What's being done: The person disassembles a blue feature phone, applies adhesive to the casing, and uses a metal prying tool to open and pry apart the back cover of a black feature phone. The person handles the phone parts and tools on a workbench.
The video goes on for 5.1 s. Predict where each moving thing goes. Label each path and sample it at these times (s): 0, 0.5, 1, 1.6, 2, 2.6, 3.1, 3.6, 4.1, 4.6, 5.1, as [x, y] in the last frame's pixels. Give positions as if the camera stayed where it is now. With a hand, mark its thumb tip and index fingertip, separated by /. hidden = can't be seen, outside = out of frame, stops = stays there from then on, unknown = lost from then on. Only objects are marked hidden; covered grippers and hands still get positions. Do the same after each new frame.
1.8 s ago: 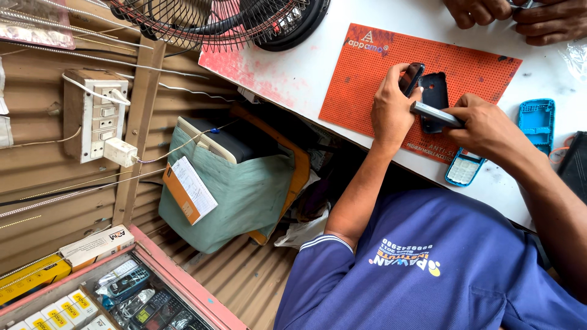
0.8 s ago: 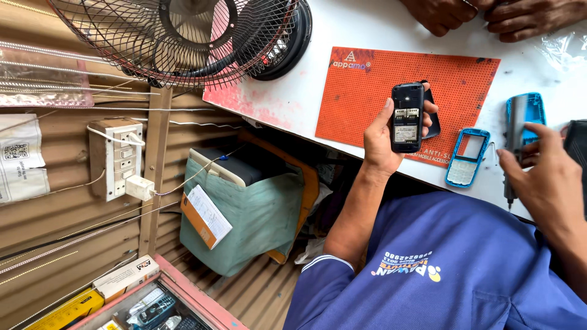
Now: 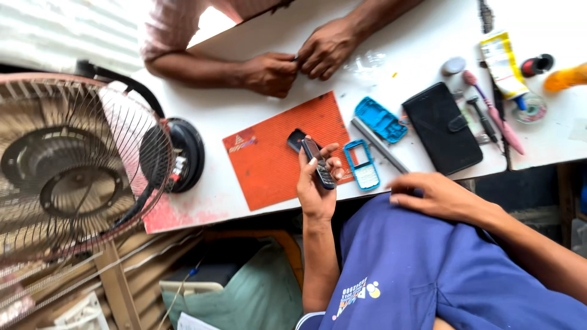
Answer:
black feature phone: [318, 164] [352, 158] [345, 154] [347, 150] [348, 150] [347, 153] [347, 153] [348, 163] [373, 170] [382, 171] [371, 189]
flat metal prying tool: [473, 122] [473, 122] [472, 120] [423, 172] [423, 185] [416, 191] [426, 182] [434, 164] [438, 170] [447, 166] [429, 180]
left hand: [314, 159]/[309, 137] [343, 152]/[340, 134] [353, 164]/[314, 131] [357, 154]/[318, 135] [361, 153]/[318, 138] [367, 155]/[317, 141] [364, 156]/[317, 141] [360, 165]/[314, 154] [391, 175]/[351, 151] [399, 178]/[369, 155] [395, 185]/[365, 177]
right hand: [396, 196]/[390, 184] [475, 131]/[477, 118] [485, 127]/[494, 119] [397, 168]/[404, 156] [390, 165]/[397, 159] [388, 166]/[399, 162] [395, 168]/[400, 160] [397, 162]/[405, 155] [397, 166]/[400, 154] [400, 161]/[406, 149] [391, 178]/[393, 166]

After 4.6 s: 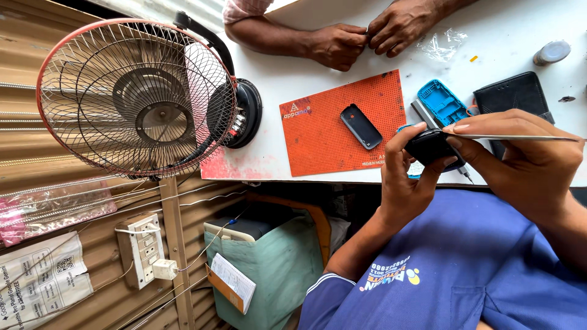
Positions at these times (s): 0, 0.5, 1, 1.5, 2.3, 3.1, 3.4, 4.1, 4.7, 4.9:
black feature phone: [433, 149] [416, 167] [417, 172] [435, 193] [428, 201] [435, 208] [436, 206] [432, 159] [438, 195] [441, 197]
flat metal prying tool: [514, 138] [492, 160] [487, 165] [477, 187] [491, 210] [481, 196] [492, 176] [531, 145] [511, 160] [521, 163]
left hand: [450, 160]/[422, 129] [443, 167]/[412, 154] [438, 170]/[412, 156] [453, 191]/[426, 174] [445, 208]/[435, 190] [448, 219]/[440, 197] [448, 216]/[441, 194] [428, 168]/[409, 150] [448, 184]/[448, 166] [450, 183]/[455, 167]
right hand: [456, 138]/[467, 125] [441, 158]/[446, 145] [438, 162]/[438, 151] [452, 184]/[436, 164] [462, 206]/[447, 185] [457, 204]/[449, 192] [463, 198]/[455, 190] [479, 161]/[474, 155] [466, 174]/[463, 165] [474, 171]/[471, 160]

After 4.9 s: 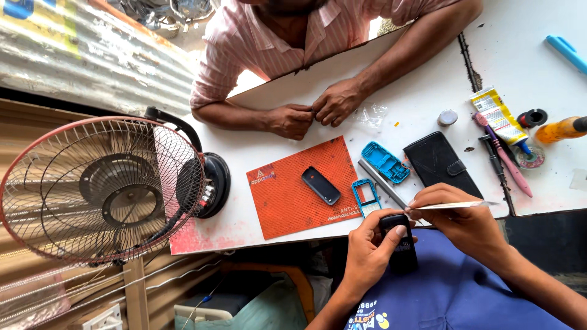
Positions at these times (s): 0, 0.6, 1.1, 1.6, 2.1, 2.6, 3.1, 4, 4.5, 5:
black feature phone: [398, 242] [404, 247] [409, 238] [411, 242] [414, 244] [406, 241] [413, 249] [412, 245] [418, 247] [408, 261]
flat metal prying tool: [452, 205] [473, 217] [461, 231] [447, 256] [451, 216] [446, 259] [467, 240] [467, 251] [477, 263] [460, 283]
left hand: [402, 229]/[403, 214] [409, 233]/[412, 221] [419, 240]/[417, 223] [422, 244]/[418, 225] [424, 245]/[420, 229] [417, 241]/[413, 225] [424, 249]/[423, 231] [425, 248]/[423, 231] [427, 259]/[422, 247] [410, 275]/[400, 268]
right hand: [420, 216]/[415, 207] [436, 221]/[433, 211] [435, 229]/[431, 216] [442, 239]/[428, 224] [445, 233]/[435, 223] [439, 239]/[428, 223] [457, 253]/[432, 229] [445, 249]/[426, 227] [455, 262]/[434, 235] [451, 276]/[423, 252]

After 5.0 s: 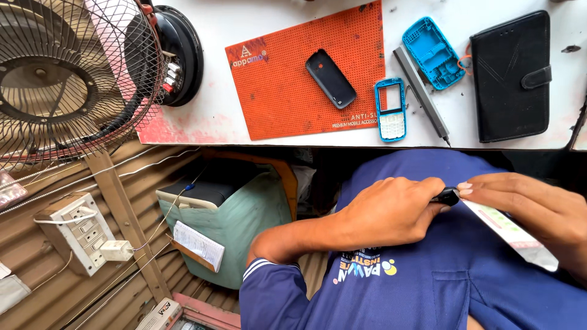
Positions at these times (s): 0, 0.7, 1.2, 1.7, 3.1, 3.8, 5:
black feature phone: [445, 196] [461, 207] [455, 215] [447, 201] [449, 199] [451, 211] [433, 167]
flat metal prying tool: [509, 232] [512, 222] [492, 201] [515, 188] [512, 225] [504, 219] [524, 139]
left hand: [443, 213]/[430, 202] [466, 223]/[457, 209] [447, 226]/[434, 213] [451, 215]/[442, 203] [448, 213]/[436, 201] [443, 222]/[434, 210] [444, 174]/[453, 154]
right hand: [496, 220]/[469, 189] [504, 228]/[478, 195] [487, 221]/[463, 204] [487, 204]/[477, 191] [489, 226]/[466, 190] [500, 229]/[463, 200] [534, 138]/[520, 138]

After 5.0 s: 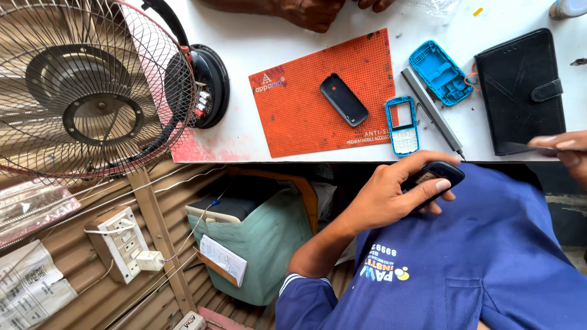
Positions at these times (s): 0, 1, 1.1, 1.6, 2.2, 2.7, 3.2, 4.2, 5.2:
black feature phone: [433, 180] [447, 182] [448, 183] [452, 181] [456, 183] [459, 190] [462, 195] [416, 157] [423, 150]
flat metal prying tool: [537, 148] [536, 197] [537, 200] [519, 223] [519, 155] [522, 136] [511, 179] [558, 166] [586, 186]
left hand: [443, 187]/[452, 167] [459, 191]/[466, 163] [460, 191]/[467, 163] [468, 187]/[474, 160] [469, 187]/[471, 178] [475, 200]/[472, 194] [476, 206]/[469, 203] [424, 166]/[410, 137] [463, 149]/[449, 131]
right hand: [546, 148]/[532, 148] [483, 181]/[477, 159] [482, 181]/[478, 159] [486, 174]/[485, 159] [480, 169]/[473, 156] [480, 170]/[473, 161] [487, 186]/[481, 175] [482, 155]/[488, 143] [504, 143]/[526, 135]

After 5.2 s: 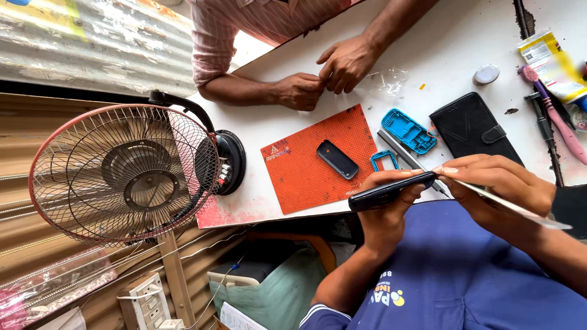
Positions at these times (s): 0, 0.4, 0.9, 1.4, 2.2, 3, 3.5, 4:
flat metal prying tool: [509, 204] [514, 197] [513, 208] [518, 185] [518, 199] [501, 176] [510, 181] [508, 189]

